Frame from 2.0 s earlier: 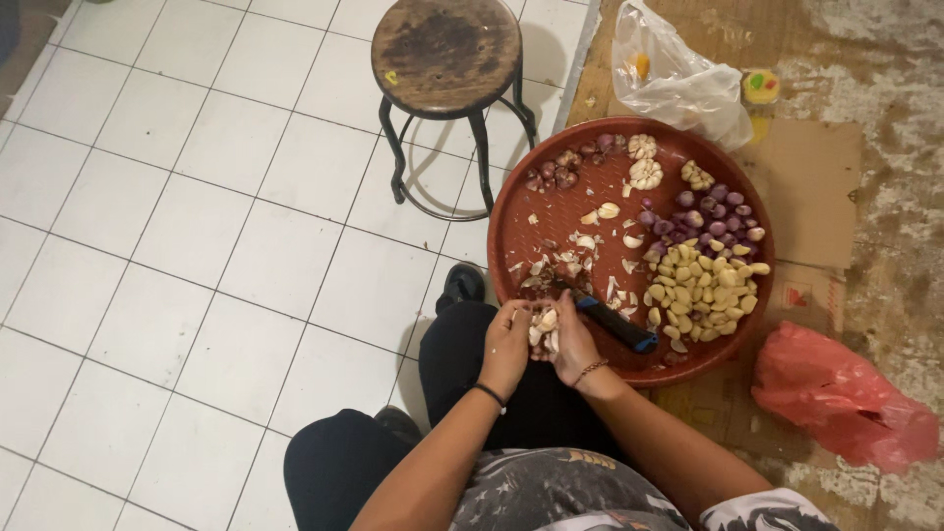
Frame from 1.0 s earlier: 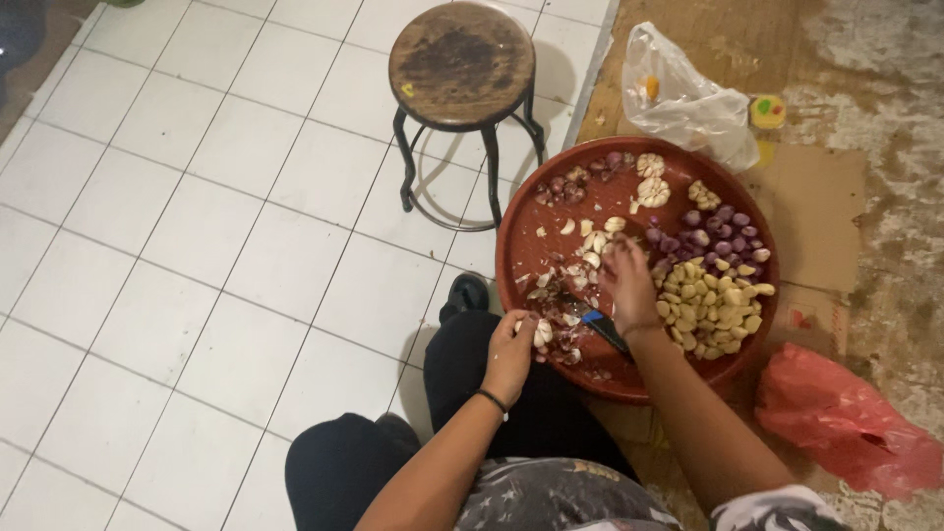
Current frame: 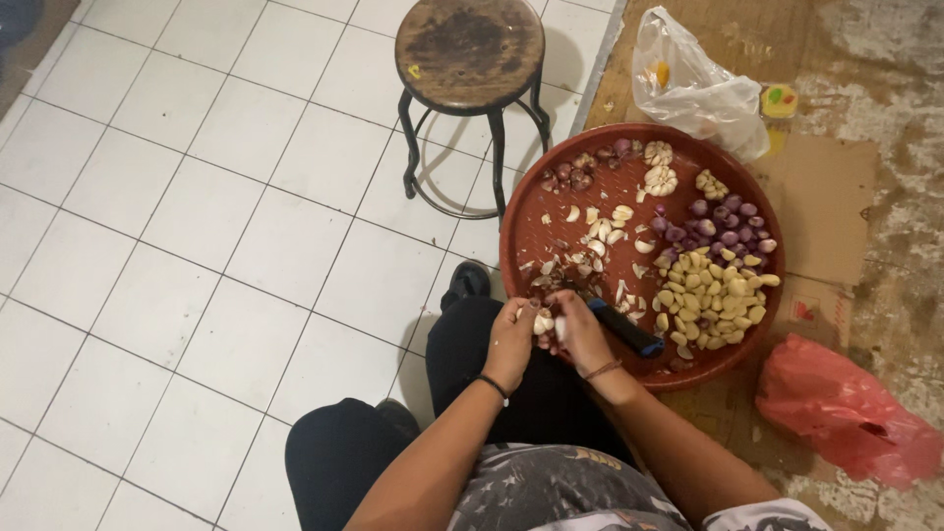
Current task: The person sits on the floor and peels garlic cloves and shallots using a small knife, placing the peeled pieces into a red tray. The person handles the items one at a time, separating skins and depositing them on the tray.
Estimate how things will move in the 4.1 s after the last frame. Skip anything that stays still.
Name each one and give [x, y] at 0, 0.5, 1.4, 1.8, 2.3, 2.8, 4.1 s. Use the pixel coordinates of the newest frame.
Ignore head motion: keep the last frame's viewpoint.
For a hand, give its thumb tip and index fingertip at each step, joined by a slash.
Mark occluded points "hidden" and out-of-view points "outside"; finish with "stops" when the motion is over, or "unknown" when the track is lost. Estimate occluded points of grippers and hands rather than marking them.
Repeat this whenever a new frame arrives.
right hand: [564, 294]/[547, 304] [555, 295]/[539, 298] [545, 303]/[535, 296] [565, 290]/[547, 302] [541, 307]/[540, 298] [544, 315]/[540, 305] [569, 291]/[548, 299]

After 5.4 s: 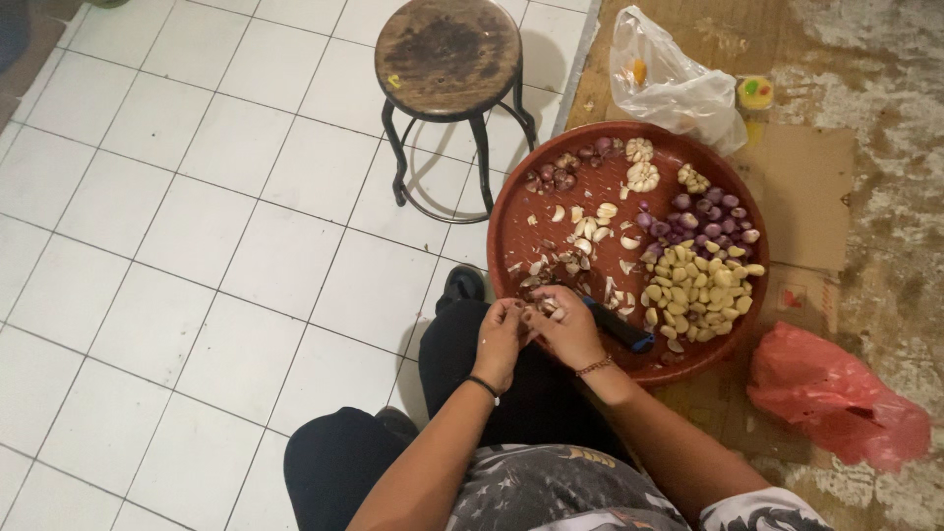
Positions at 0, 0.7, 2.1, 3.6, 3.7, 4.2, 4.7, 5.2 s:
piece of garlic: [529, 314] [523, 313] [543, 329] [555, 336] [556, 335] [557, 333] [564, 303] [508, 301]
left hand: [517, 304]/[526, 305] [509, 304]/[527, 309] [543, 329]/[542, 324] [553, 340]/[554, 334] [554, 339]/[554, 334] [553, 328]/[556, 331] [557, 306]/[564, 296] [502, 299]/[512, 294]
right hand: [531, 310]/[535, 295] [533, 308]/[521, 297] [547, 321]/[537, 308] [558, 331]/[542, 313] [558, 330]/[542, 301] [565, 334]/[551, 299] [564, 309]/[567, 281] [585, 307]/[581, 284]

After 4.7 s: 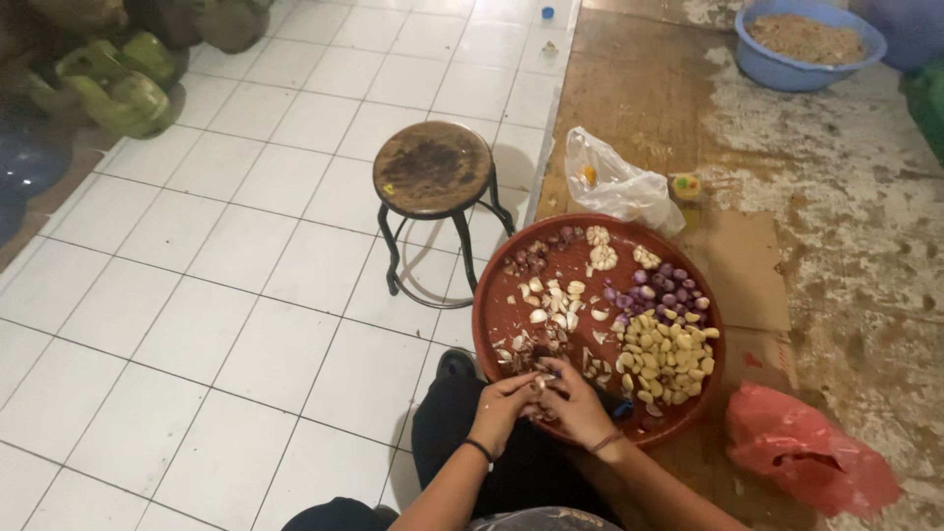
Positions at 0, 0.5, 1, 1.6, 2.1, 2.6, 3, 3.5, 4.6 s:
small knife with black and blue handle: [609, 401] [609, 401] [577, 360] [590, 377] [502, 406] [451, 452] [449, 459] [451, 449] [515, 404]
piece of garlic: [540, 383] [487, 384] [453, 403] [448, 393] [445, 382] [447, 410] [450, 417] [455, 417] [505, 408]
left hand: [533, 387]/[540, 377] [481, 382]/[490, 377] [449, 400]/[455, 391] [447, 394]/[451, 389] [444, 383]/[446, 373] [445, 406]/[450, 397] [447, 411]/[454, 408] [457, 409]/[461, 408] [504, 399]/[506, 403]
right hand: [540, 389]/[541, 363] [560, 387]/[554, 365] [591, 368]/[582, 339] [594, 336]/[585, 322] [525, 390]/[516, 351] [475, 438]/[462, 396] [474, 441]/[462, 404] [475, 433]/[467, 402] [519, 415]/[514, 396]

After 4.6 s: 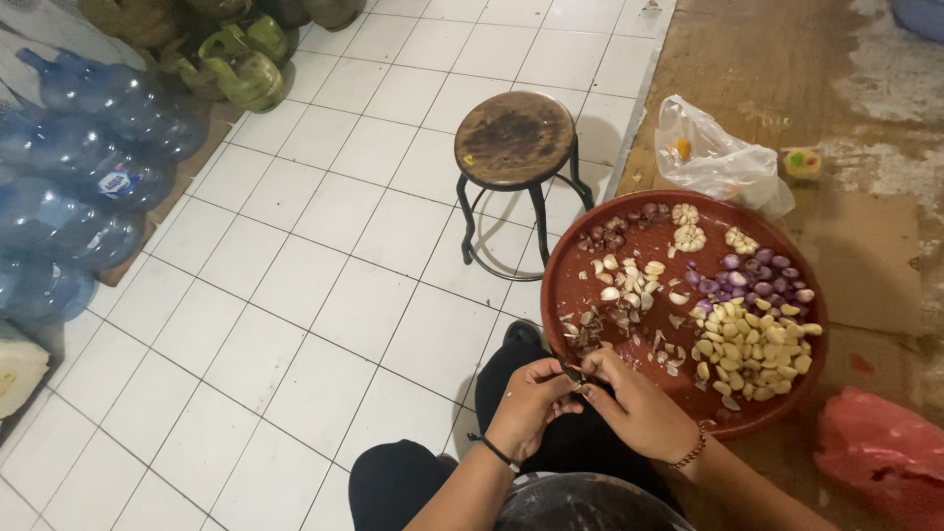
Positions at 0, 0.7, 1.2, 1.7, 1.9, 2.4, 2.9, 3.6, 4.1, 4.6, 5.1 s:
small knife with black and blue handle: [584, 378] [626, 407] [643, 406] [600, 382] [602, 381] [599, 379] [611, 389] [653, 426] [606, 392] [607, 388] [601, 386]
piece of garlic: [575, 382] [591, 362] [572, 355] [580, 361] stops
left hand: [574, 373]/[577, 378] [589, 375]/[591, 352] [570, 359]/[577, 340] [576, 367]/[578, 354] stops
right hand: [590, 391]/[586, 372] [612, 365]/[593, 361] [634, 361]/[620, 357] [608, 394]/[591, 355] [608, 399]/[587, 354] [608, 391]/[593, 359] [616, 388]/[595, 356] [629, 380]/[618, 340] [613, 394]/[594, 360] [614, 407]/[594, 362] [608, 404]/[591, 359]

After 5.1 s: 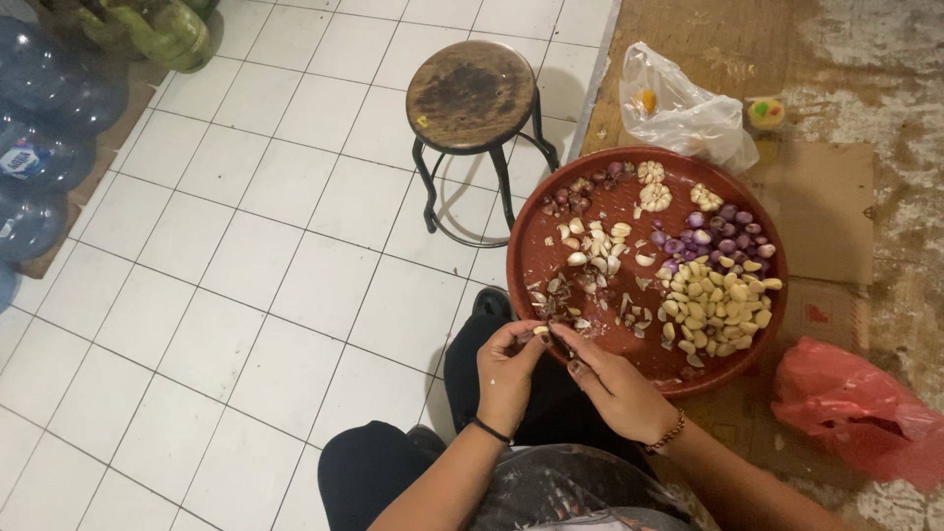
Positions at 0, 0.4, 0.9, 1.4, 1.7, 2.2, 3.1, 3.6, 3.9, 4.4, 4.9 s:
small knife with black and blue handle: [566, 351] [567, 352] [587, 377] [564, 351] [564, 350] [586, 385] [564, 353] [564, 351] [587, 393] [602, 367] [565, 349]
right hand: [573, 369]/[555, 325] [577, 371]/[557, 327] [583, 358]/[561, 319] [571, 365]/[553, 328] [574, 366]/[554, 325] [580, 362]/[557, 329] [570, 366]/[558, 336] [570, 363]/[558, 334] [575, 355]/[555, 337] [593, 349]/[582, 324] [574, 367]/[557, 325]

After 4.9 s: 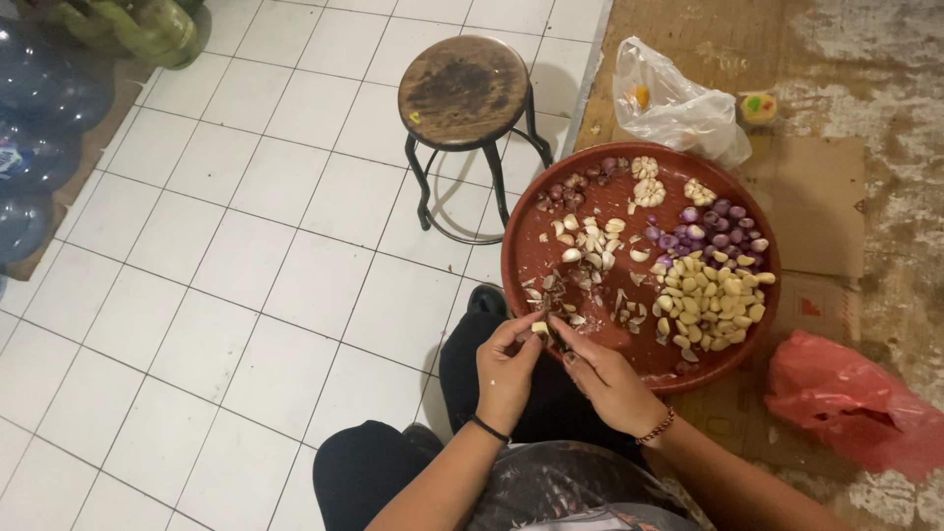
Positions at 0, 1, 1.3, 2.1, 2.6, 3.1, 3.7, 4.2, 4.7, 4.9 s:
small knife with black and blue handle: [561, 344] [560, 349] [572, 355] [575, 354] [574, 354] [573, 354] [586, 362] [575, 356] [571, 352] [587, 374]
left hand: [538, 336]/[542, 314] [539, 337]/[543, 318] [543, 340]/[546, 318] [547, 342]/[548, 330] [546, 341]/[548, 330] [545, 343]/[547, 332] [541, 338]/[541, 327] stops
right hand: [569, 361]/[552, 320] [571, 365]/[552, 326] [577, 364]/[554, 331] [587, 368]/[562, 326] [586, 368]/[560, 327] [587, 366]/[562, 326] [589, 362]/[567, 324] [582, 369]/[560, 319] [578, 364]/[557, 319] [584, 358]/[565, 319]

